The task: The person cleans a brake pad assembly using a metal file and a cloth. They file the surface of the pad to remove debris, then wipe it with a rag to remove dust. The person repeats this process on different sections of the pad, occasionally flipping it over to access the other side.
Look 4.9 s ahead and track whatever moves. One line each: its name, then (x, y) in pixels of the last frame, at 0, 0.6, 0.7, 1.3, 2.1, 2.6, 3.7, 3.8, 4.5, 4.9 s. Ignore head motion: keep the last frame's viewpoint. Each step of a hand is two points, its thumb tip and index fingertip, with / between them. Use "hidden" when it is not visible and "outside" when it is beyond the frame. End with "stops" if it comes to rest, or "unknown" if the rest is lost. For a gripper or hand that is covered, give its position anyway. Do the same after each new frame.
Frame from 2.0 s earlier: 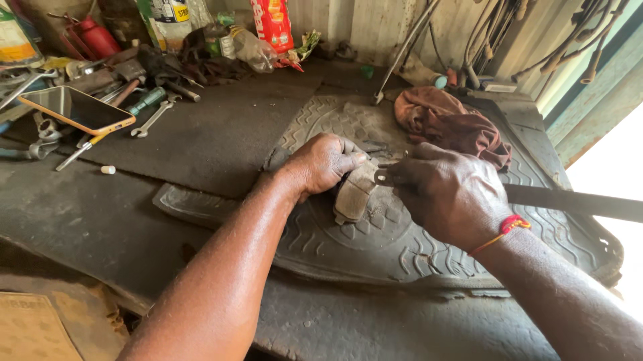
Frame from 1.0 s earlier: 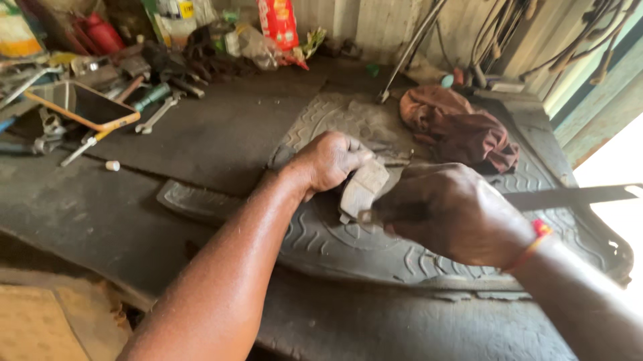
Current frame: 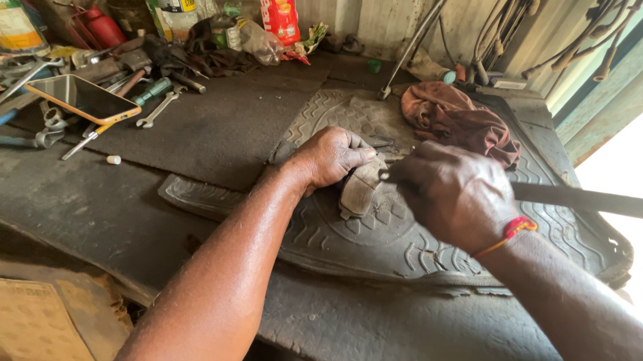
right hand: (399, 187)/(393, 179) (400, 182)/(393, 175) (401, 183)/(396, 178) (399, 188)/(391, 178) (407, 174)/(389, 165) (407, 171)/(390, 164) (409, 176)/(396, 166) stops

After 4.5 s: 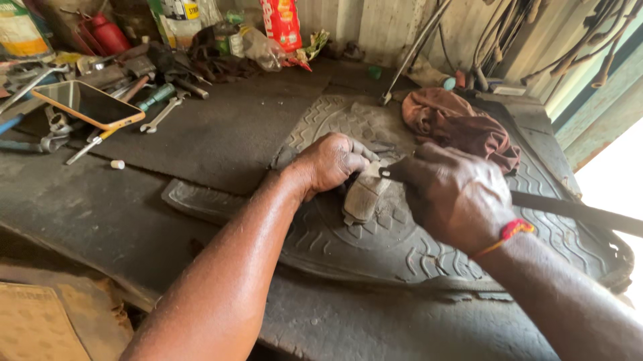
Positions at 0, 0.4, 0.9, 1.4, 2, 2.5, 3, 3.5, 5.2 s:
worn grey brake pad: (367, 193) (366, 193) (368, 192) (365, 191) (372, 184) (374, 160) (374, 205) (382, 205) (380, 204)
long flat metal file blade: (524, 201) (528, 202) (531, 202) (553, 209) (556, 212) (563, 226) (561, 229) (584, 242) (402, 152)
left hand: (365, 167)/(376, 167) (369, 168)/(376, 166) (367, 168)/(374, 166) (383, 166)/(382, 159) (390, 165)/(389, 153) (385, 163)/(374, 130) (375, 182)/(374, 153) (370, 229)/(378, 187) unknown
right hand: (410, 182)/(396, 172) (413, 184)/(398, 175) (414, 187)/(406, 180) (447, 165)/(440, 148) (443, 159)/(438, 144) (457, 169)/(445, 136) (453, 166)/(443, 137) (437, 182)/(425, 150) (409, 171)/(401, 145)

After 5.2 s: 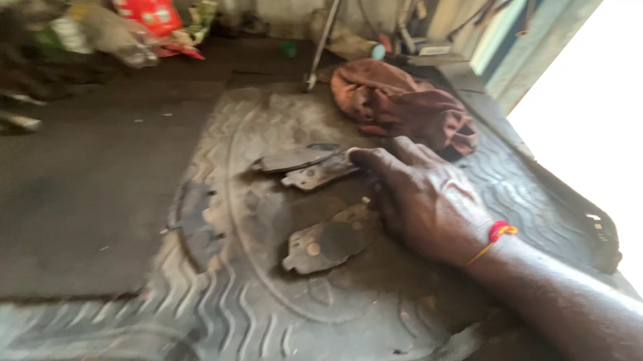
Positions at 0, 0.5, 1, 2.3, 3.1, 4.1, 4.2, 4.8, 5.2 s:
reddish-brown piece of abrasive cloth: hidden hidden hidden (340, 226) (336, 223) (355, 216) (368, 225) (346, 212) (358, 211)
right hand: (376, 189)/(360, 156) (386, 196)/(366, 164) (394, 194)/(378, 161) (393, 219)/(361, 194) (377, 196)/(354, 182) (379, 189)/(364, 194) (380, 185)/(370, 189) (392, 173)/(374, 179) (398, 170)/(379, 170)

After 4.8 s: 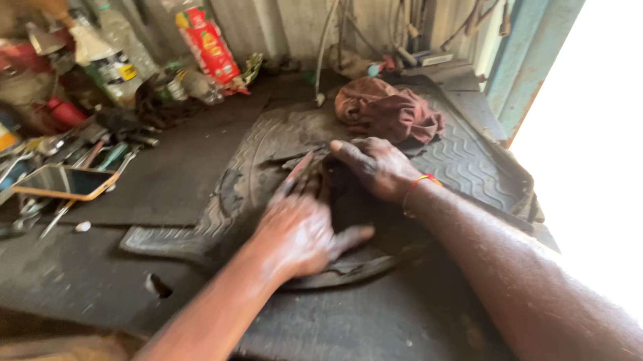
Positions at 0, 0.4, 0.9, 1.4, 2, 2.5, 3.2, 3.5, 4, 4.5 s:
reddish-brown piece of abrasive cloth: (303, 170) (310, 170) (283, 184) (298, 182) (289, 189) (264, 188) (277, 173) (335, 148) (333, 167) (339, 141)
left hand: (374, 225)/(324, 171) (382, 234)/(332, 162) (335, 251)/(289, 189) (354, 254)/(311, 183) (354, 249)/(310, 178) (319, 245)/(283, 175) (298, 186)/(298, 185) (313, 125)/(319, 131) (324, 159)/(316, 146) (314, 146)/(311, 140)
right hand: (331, 146)/(339, 156) (339, 144)/(344, 150) (329, 156)/(349, 169) (329, 155)/(341, 166) (330, 160)/(340, 161) (329, 158)/(342, 168) (336, 183)/(340, 171) (336, 177)/(327, 156) (345, 173)/(330, 163) (345, 146)/(337, 139)

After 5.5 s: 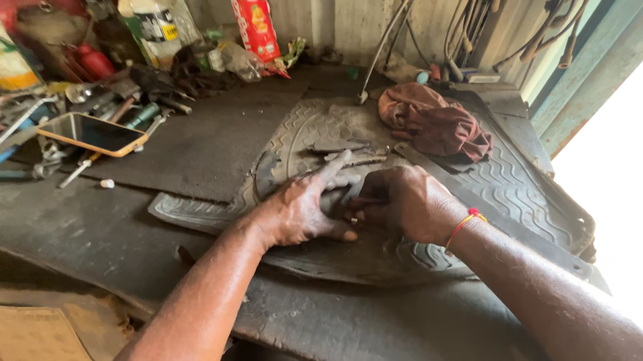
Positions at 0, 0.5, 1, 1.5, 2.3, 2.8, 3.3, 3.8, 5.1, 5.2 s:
worn grey brake pad: (344, 201) (336, 198) (345, 199) (348, 199) (346, 199) (364, 200) (361, 202) (348, 191) (341, 195) (343, 200)
reddish-brown piece of abrasive cloth: (364, 205) (355, 199) (363, 203) (370, 205) (373, 208) (430, 140) (392, 161) (371, 189) (356, 197) (357, 204)
left hand: (351, 239)/(346, 145) (349, 234)/(334, 143) (353, 230)/(332, 136) (354, 230)/(336, 135) (349, 228)/(330, 134) (321, 179)/(315, 130) (356, 246)/(350, 189) (331, 201)/(341, 181) (339, 210)/(338, 180) (339, 209)/(338, 180)
right hand: (363, 212)/(371, 201) (350, 204)/(370, 200) (353, 205)/(374, 204) (359, 202)/(379, 201) (365, 194)/(385, 187) (435, 139)/(437, 127) (387, 165)/(389, 155) (383, 194)/(368, 189) (355, 248)/(349, 187) (363, 259)/(357, 196)

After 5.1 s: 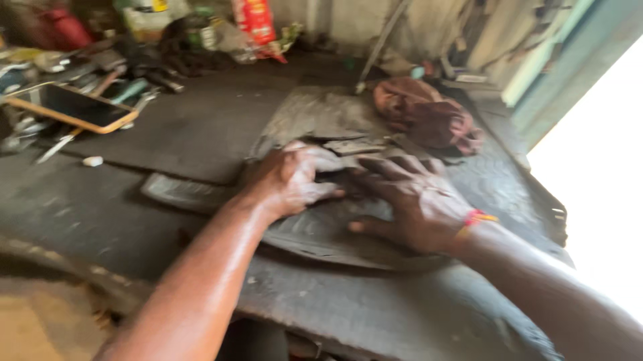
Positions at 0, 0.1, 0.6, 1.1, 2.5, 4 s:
worn grey brake pad: (340, 182) (341, 187) (344, 186) (341, 177) (317, 178) (313, 176)
reddish-brown piece of abrasive cloth: (360, 183) (360, 189) (365, 194) (363, 186) (326, 182) hidden
left hand: (338, 196)/(338, 167) (338, 195)/(338, 167) (340, 198)/(337, 170) (331, 192)/(337, 154) (303, 179)/(310, 123) (303, 181)/(293, 113)
right hand: (357, 232)/(352, 173) (365, 242)/(360, 182) (363, 241)/(360, 177) (367, 239)/(362, 177) (319, 231)/(321, 168) (317, 236)/(302, 167)

